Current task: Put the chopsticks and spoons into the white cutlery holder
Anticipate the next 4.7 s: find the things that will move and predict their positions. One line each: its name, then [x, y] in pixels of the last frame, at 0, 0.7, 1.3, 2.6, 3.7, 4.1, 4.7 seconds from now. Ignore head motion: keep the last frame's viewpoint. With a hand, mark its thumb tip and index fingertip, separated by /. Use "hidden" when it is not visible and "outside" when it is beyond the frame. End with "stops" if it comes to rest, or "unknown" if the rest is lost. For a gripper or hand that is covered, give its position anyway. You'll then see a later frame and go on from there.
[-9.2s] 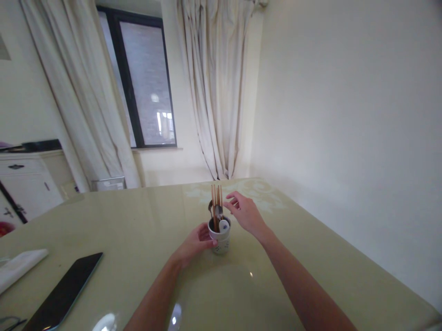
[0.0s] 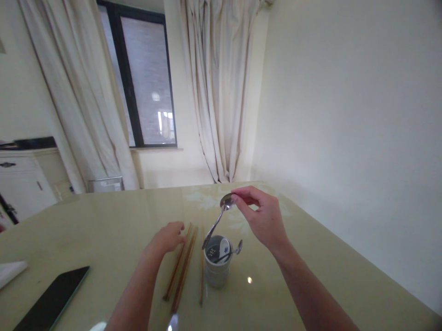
white cutlery holder: [218, 263] [218, 263] [218, 263] [218, 263] [218, 263] [219, 256] [227, 252]
bunch of wooden chopsticks: [184, 271] [184, 271] [184, 271] [184, 271] [184, 271] [184, 271] [187, 255]
bunch of wooden chopsticks: [178, 262] [178, 262] [178, 262] [178, 262] [178, 262] [178, 262] [180, 249]
metal spoon: [219, 218] [177, 232] [174, 249] [166, 244] stops
metal spoon: [231, 253] [231, 253] [235, 237] [173, 248] stops
white ceramic spoon: [224, 248] [224, 248] [224, 248] [221, 245] [169, 226] [164, 237] [161, 239]
left hand: [185, 236]/[185, 230] [183, 222]/[183, 227] [186, 232]/[182, 230] [173, 229]/[173, 232] [168, 223]/[168, 225] [161, 234]/[161, 234] [195, 296]/[204, 259]
right hand: [234, 196]/[230, 196] [227, 240]/[236, 232] [241, 213]/[241, 213] [222, 233]/[222, 235] [218, 230]/[219, 220] [225, 231]/[224, 232] [234, 228]/[233, 229]

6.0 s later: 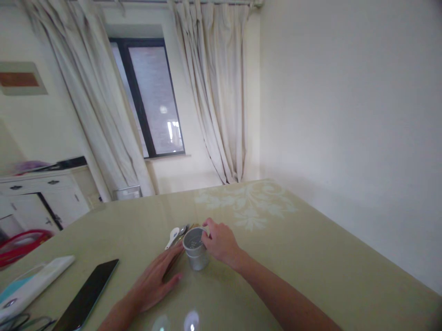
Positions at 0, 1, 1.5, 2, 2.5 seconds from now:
white cutlery holder: [196, 249] [189, 247] [199, 250] [216, 261] [222, 268]
bunch of wooden chopsticks: hidden [173, 262] [184, 257] [195, 252] [206, 247]
bunch of wooden chopsticks: hidden [171, 262] [183, 256] [193, 250] [203, 244]
white ceramic spoon: [173, 236] [176, 234] [186, 233] [195, 237] [194, 237]
left hand: [180, 272]/[184, 245] [171, 236]/[170, 230] [186, 246]/[189, 234] [197, 252]/[201, 241] [201, 257]/[201, 263]
right hand: [204, 232]/[203, 227] [198, 264]/[198, 239] [198, 267]/[200, 237] [218, 286]/[212, 245] [236, 273]/[221, 235]

